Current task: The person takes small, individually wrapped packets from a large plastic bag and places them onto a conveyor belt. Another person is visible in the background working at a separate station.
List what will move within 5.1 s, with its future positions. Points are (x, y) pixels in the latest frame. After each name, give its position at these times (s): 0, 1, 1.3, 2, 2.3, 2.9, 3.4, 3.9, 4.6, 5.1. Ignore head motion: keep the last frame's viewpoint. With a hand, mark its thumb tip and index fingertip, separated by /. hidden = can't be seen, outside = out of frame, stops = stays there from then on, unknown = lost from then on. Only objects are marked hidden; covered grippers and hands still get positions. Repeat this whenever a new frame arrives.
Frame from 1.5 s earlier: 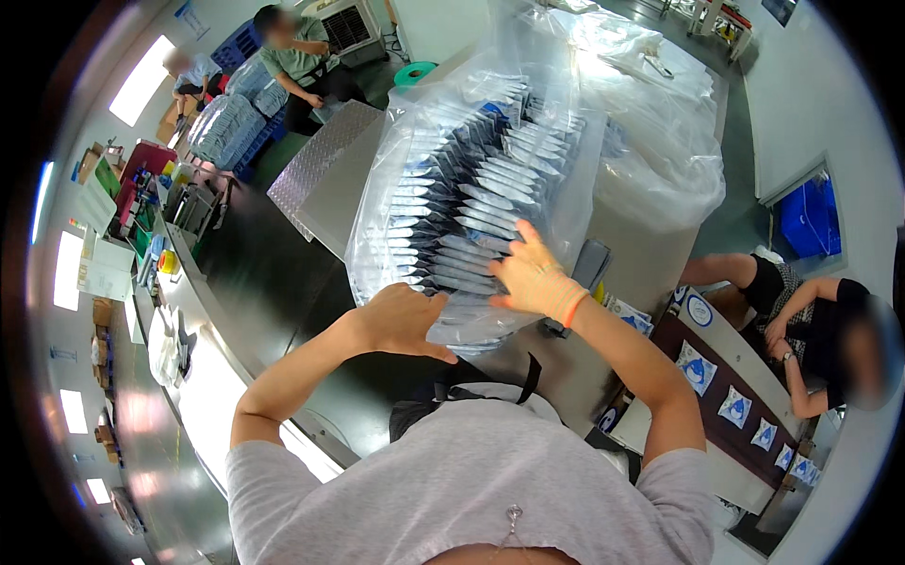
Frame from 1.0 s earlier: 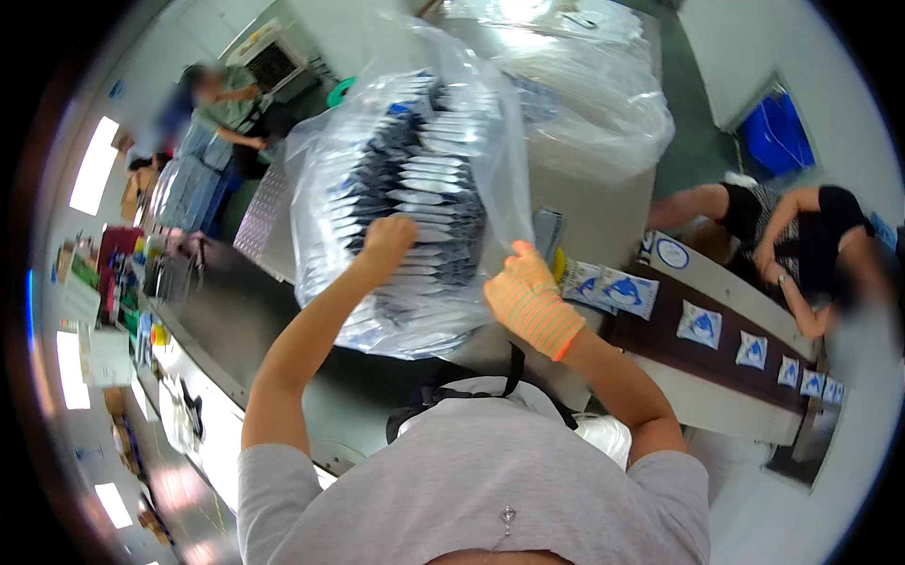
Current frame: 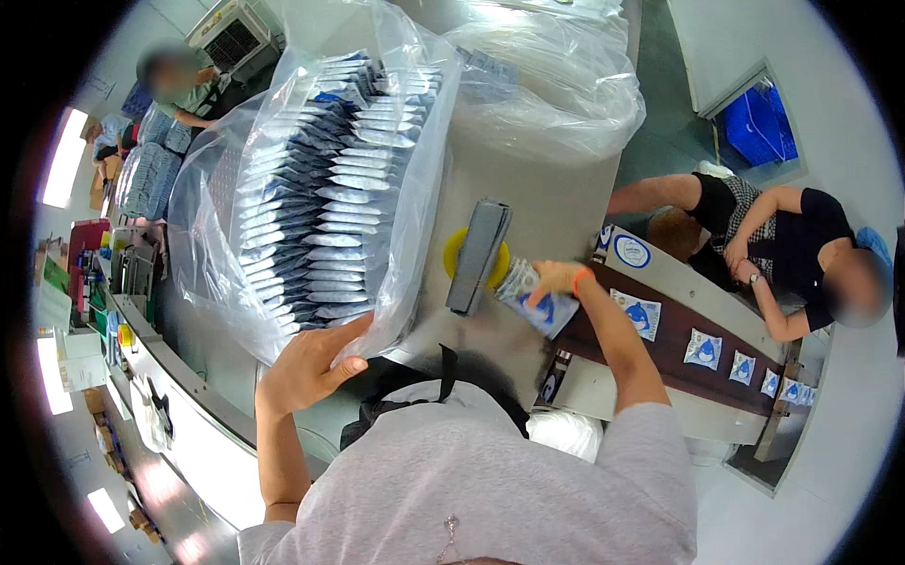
large clear plastic bag filled with packets: (322, 198) (290, 229) (278, 232) (333, 201) (333, 201) (333, 201) (333, 201) (333, 201) (306, 217) (339, 195)
stack of blue and white packets: (534, 297) (318, 274) (328, 296) hidden hidden hidden hidden hidden hidden hidden
stack of blue and white packets: hidden hidden (547, 282) (547, 282) (547, 282) (562, 285) (514, 329) (515, 258) (358, 275) (358, 275)
left hand: (372, 362)/(369, 318) (355, 388)/(351, 386) (356, 394)/(351, 386) (355, 308)/(346, 282) (359, 316)/(345, 283) (361, 323)/(342, 291) (363, 339)/(338, 294) (346, 349)/(311, 314) (349, 356)/(359, 343) (343, 231)/(339, 231)
right hand: (534, 307)/(536, 279) (351, 287)/(359, 233) (360, 346)/(338, 292) (411, 337)/(416, 305) (597, 311)/(606, 287) (607, 295)/(606, 271) (521, 349)/(531, 308) (473, 329)/(480, 251) (348, 245)/(346, 224) (364, 252)/(394, 245)

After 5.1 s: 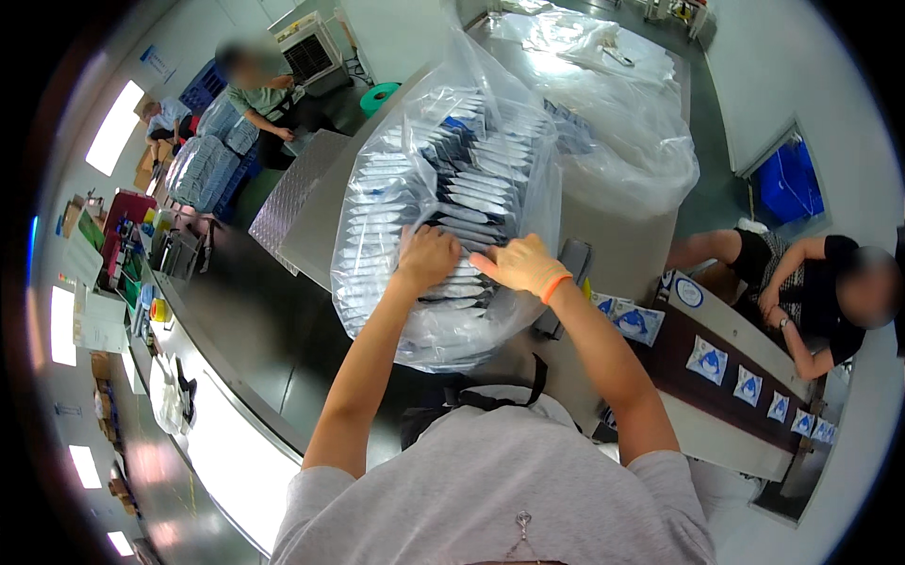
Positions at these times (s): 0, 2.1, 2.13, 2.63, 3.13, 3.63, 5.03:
large clear plastic bag filled with packets: (445, 212) (450, 218) (450, 218) (417, 230) (450, 227) (452, 218) (452, 218)
stack of blue and white packets: (625, 318) (570, 369) (570, 370) (514, 178) (474, 237) hidden hidden
left hand: (454, 243)/(446, 243) (475, 267)/(467, 246) (474, 266)/(465, 245) (384, 205)/(335, 166) (484, 204)/(476, 192) (472, 207)/(467, 192) (451, 211)/(452, 194)
right hand: (477, 263)/(499, 263) (577, 391)/(589, 354) (575, 392)/(590, 356) (517, 234)/(523, 167) (528, 214)/(544, 201) (571, 372)/(580, 370) (698, 357)/(700, 341)

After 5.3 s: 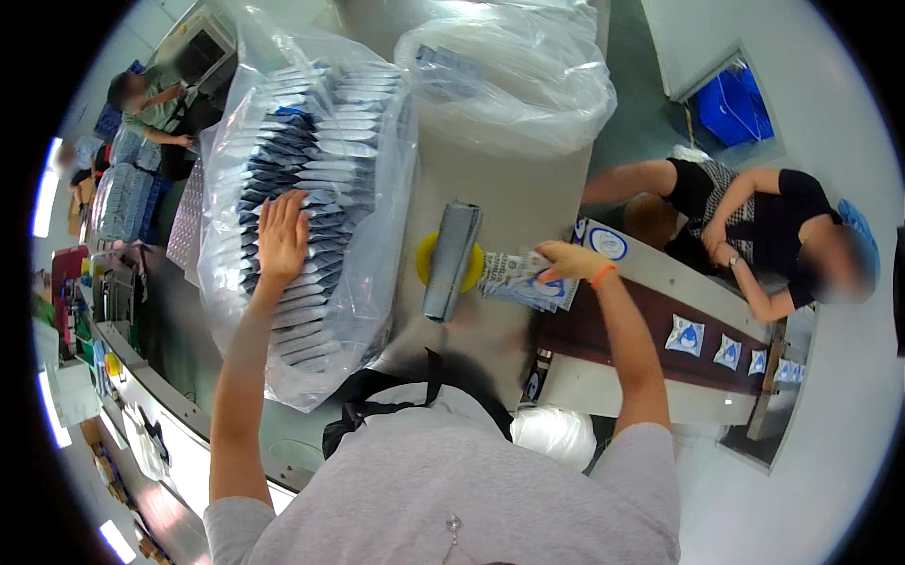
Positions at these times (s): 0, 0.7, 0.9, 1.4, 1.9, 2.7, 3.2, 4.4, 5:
large clear plastic bag filled with packets: (308, 212) (308, 212) (308, 212) (265, 241) (303, 225) stops
stack of blue and white packets: (526, 280) (471, 355) (493, 347) (297, 121) (339, 162) hidden hidden hidden hidden
stack of blue and white packets: hidden hidden hidden hidden (502, 280) (502, 280) (502, 280) (502, 306) (457, 238)
left hand: (302, 214)/(303, 192) (315, 212)/(310, 190) (306, 191)/(297, 169) (227, 120)/(195, 104) (324, 144)/(323, 130) (325, 153)/(320, 137) (310, 173)/(301, 142) (311, 210)/(301, 173) (309, 99)/(316, 87)
right hand: (543, 285)/(536, 257) (481, 369)/(483, 340) (491, 377)/(510, 339) (298, 182)/(304, 109) (328, 163)/(340, 130) (451, 195)/(444, 190) (473, 367)/(478, 373) (513, 329)/(517, 287) (494, 258)/(475, 228)

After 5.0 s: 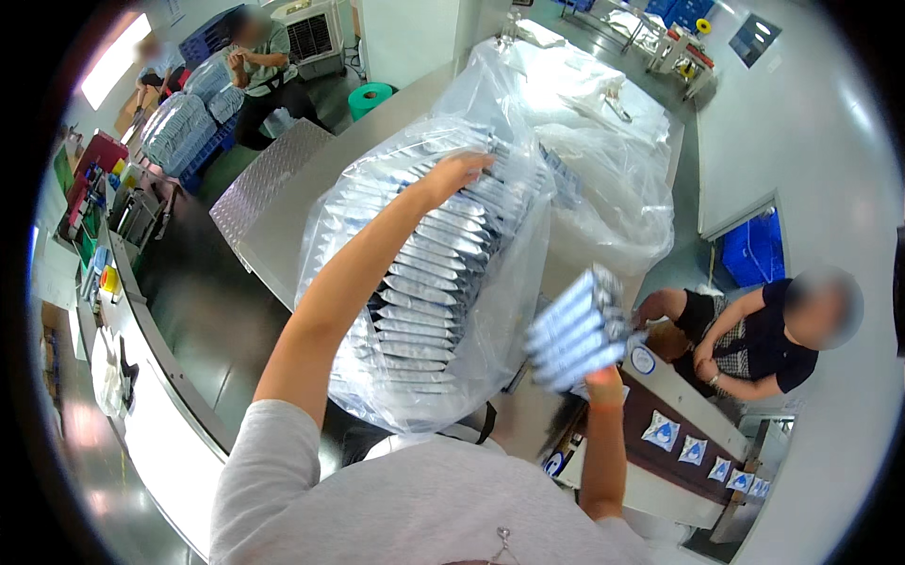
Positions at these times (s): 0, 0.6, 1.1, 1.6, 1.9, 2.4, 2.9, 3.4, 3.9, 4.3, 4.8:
large clear plastic bag filled with packets: (427, 261) (406, 242) (434, 254) (434, 254) (434, 254) (434, 254) (434, 254) (434, 254) (445, 247) (445, 224) (438, 239)
stack of blue and white packets: (577, 332) (534, 155) (504, 182) hidden hidden hidden hidden hidden hidden hidden hidden
stack of blue and white packets: hidden (566, 374) (566, 374) (566, 374) (566, 374) (566, 374) (558, 381) (520, 422) (523, 199) (525, 135) (519, 151)
left hand: (487, 162)/(485, 151) (474, 26)/(493, 27) (511, 160)/(520, 155) (488, 192)/(495, 168) (461, 198)/(470, 171) (445, 245)/(452, 210) (445, 257)/(448, 218) (463, 254)/(470, 223) (515, 73)/(539, 70) (516, 48)/(512, 52) (345, 131)/(351, 98)
right hand: (584, 353)/(572, 325) (536, 184)/(559, 144) (463, 208)/(484, 172) (523, 404)/(526, 402) (492, 441)/(493, 439) (644, 428)/(649, 414) (557, 393)/(555, 373) (522, 443)/(541, 420) (545, 238)/(537, 212) (549, 163)/(558, 117) (559, 190)/(565, 163)

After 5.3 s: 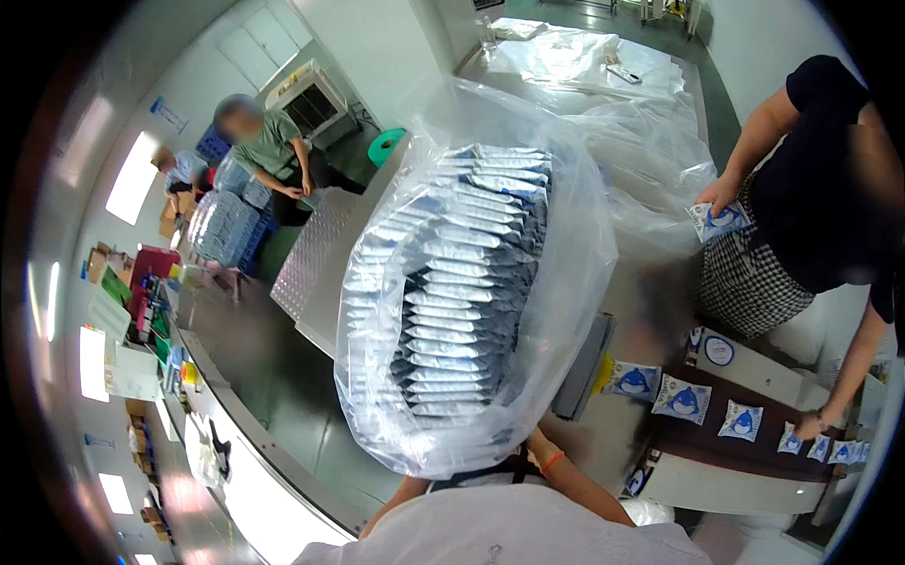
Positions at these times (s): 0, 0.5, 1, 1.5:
large clear plastic bag filled with packets: (467, 290) (469, 279) (442, 218) (420, 189)
left hand: (439, 421)/(450, 419) (399, 408)/(409, 406) (331, 325)/(344, 318) (429, 388)/(430, 389)
right hand: (518, 406)/(505, 411) (524, 378)/(512, 388) (447, 291)/(441, 302) (458, 382)/(464, 377)

